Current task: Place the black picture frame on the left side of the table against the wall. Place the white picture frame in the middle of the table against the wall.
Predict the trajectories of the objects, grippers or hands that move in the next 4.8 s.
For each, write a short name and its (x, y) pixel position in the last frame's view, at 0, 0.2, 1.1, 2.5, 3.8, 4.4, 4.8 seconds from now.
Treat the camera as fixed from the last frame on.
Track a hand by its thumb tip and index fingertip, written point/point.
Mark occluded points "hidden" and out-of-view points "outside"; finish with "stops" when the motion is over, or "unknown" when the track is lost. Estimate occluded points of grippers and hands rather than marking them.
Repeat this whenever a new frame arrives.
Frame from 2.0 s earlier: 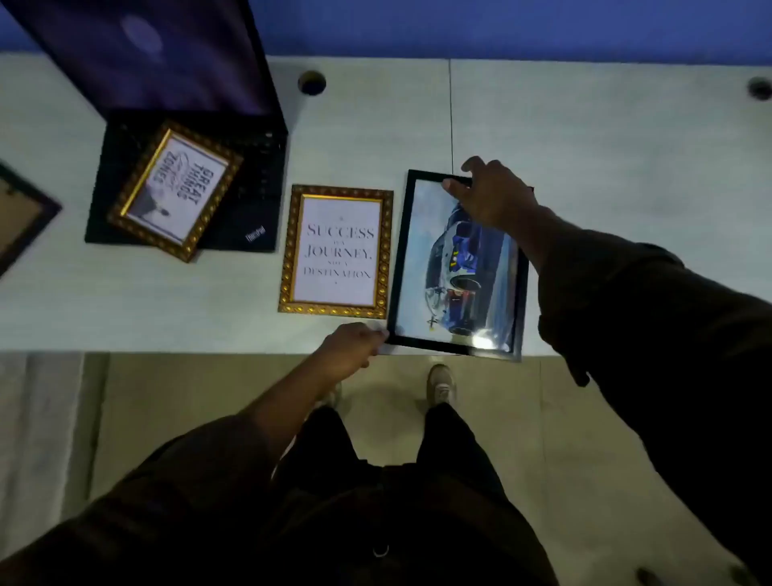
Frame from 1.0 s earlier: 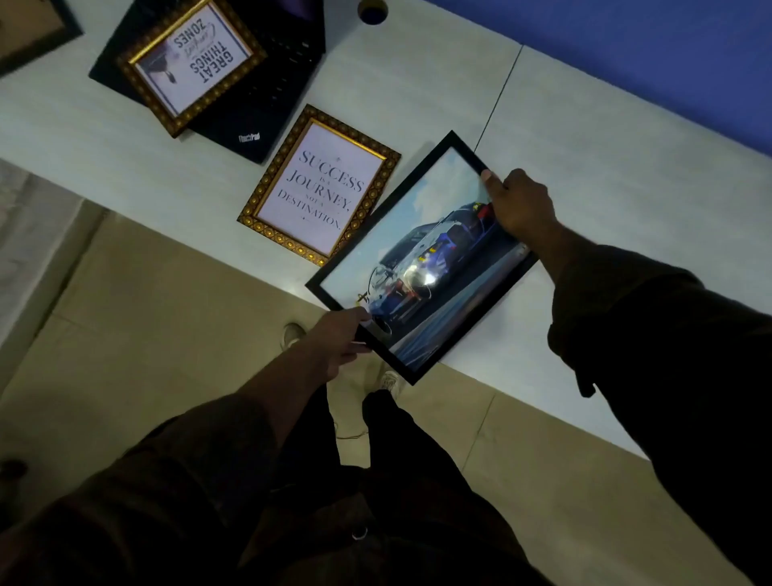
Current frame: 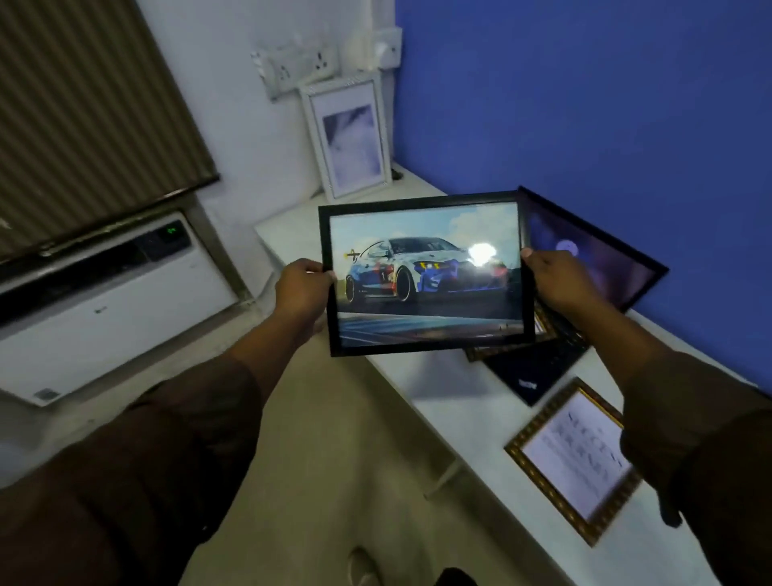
black frame with car picture: (427, 273) (401, 228) (420, 133) (468, 185) (456, 177) stops
white patterned 'Small Steps' frame: (350, 137) (350, 137) (350, 137) (350, 137) (350, 137) (350, 143) (364, 152)
left hand: (331, 272)/(331, 273) (304, 220)/(305, 218) (362, 123)/(366, 112) (423, 169)/(427, 158) (322, 159)/(310, 159) (321, 167)/(319, 169) (321, 156)/(322, 160)
right hand: (527, 251)/(526, 281) (496, 202)/(497, 235) (484, 125)/(489, 134) (487, 183)/(504, 192) (386, 144)/(400, 145) (380, 126)/(379, 130) (404, 116)/(399, 123)

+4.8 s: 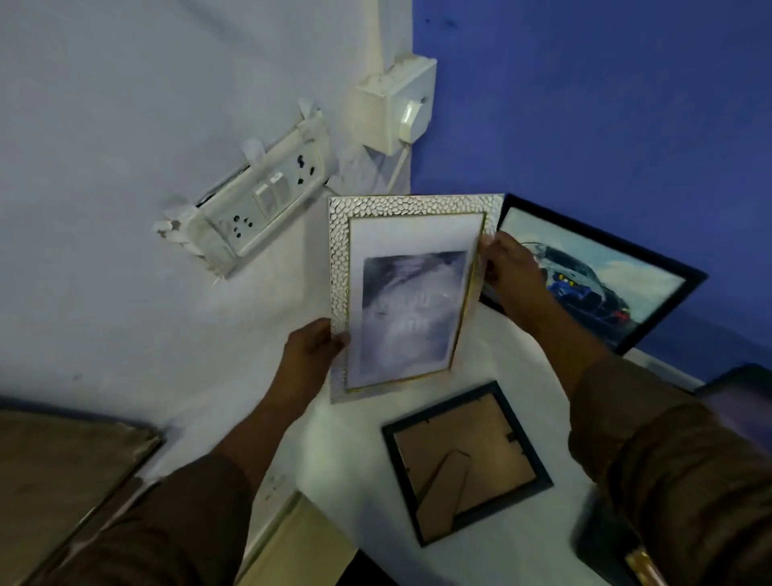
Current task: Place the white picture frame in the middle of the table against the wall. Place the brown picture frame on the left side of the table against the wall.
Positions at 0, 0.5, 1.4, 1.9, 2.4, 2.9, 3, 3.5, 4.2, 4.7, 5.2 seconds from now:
white patterned 'Small Steps' frame: (408, 296) (582, 479) outside hidden hidden outside outside outside outside outside outside
left hand: (343, 339)/(345, 339) (469, 403)/(460, 400) outside unknown
right hand: (482, 238)/(471, 248) (753, 394)/(727, 411) unknown

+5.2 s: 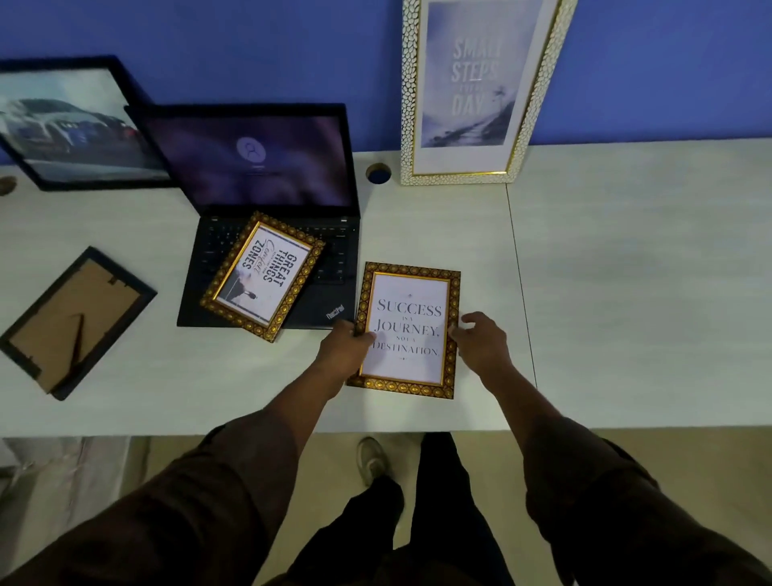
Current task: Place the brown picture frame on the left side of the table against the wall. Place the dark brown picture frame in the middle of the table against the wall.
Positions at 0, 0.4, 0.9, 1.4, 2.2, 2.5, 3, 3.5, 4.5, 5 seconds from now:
brown-gold 'Success' frame: (405, 329) (416, 335) (397, 291) (163, 273) outside outside outside outside outside outside
left hand: (374, 330)/(363, 332) (360, 348)/(371, 349) (336, 318)/(337, 324) (58, 337)/(57, 344) outside outside outside outside outside outside
right hand: (455, 326)/(463, 321) (460, 319)/(452, 333) (442, 263)/(434, 276) (185, 245)/(193, 253) outside outside outside outside outside/(10, 217) (89, 280)/(120, 284)

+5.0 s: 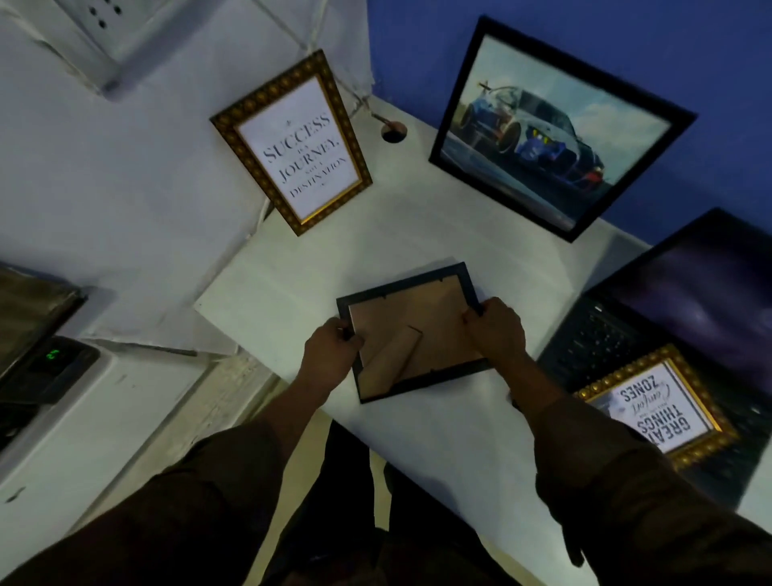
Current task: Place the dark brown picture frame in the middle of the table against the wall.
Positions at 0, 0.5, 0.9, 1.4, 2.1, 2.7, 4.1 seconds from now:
dark brown 'Stay Focused' frame: (416, 332) (432, 304) (463, 352) (603, 439) outside outside (739, 427)
left hand: (363, 334)/(352, 328) (416, 397)/(407, 337) (404, 433)/(418, 403) outside/(605, 560) outside outside outside
right hand: (465, 309)/(473, 319) (487, 295)/(490, 311) (582, 387)/(550, 404) outside outside outside outside

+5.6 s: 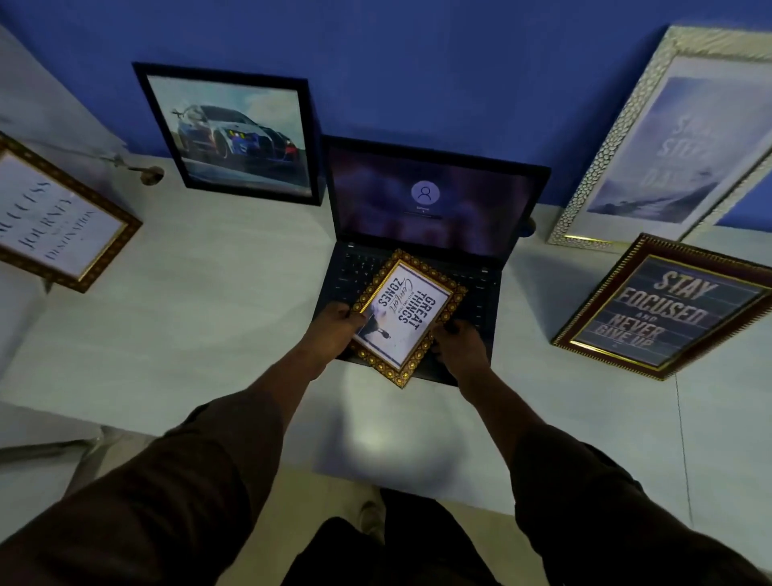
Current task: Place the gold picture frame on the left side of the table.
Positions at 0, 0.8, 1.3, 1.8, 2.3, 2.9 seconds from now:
small gold 'Great Things' frame: (402, 317) (268, 330) (148, 313) (131, 282) (153, 266) (187, 255)
left hand: (376, 305)/(366, 317) (186, 298)/(200, 314) outside/(73, 314) outside/(69, 268) (41, 241)/(95, 244) (107, 240)/(136, 240)
right hand: (430, 327)/(434, 327) (275, 285)/(275, 288) (148, 251)/(143, 276) (114, 199)/(117, 230) (162, 190)/(148, 220) (204, 199)/(187, 218)

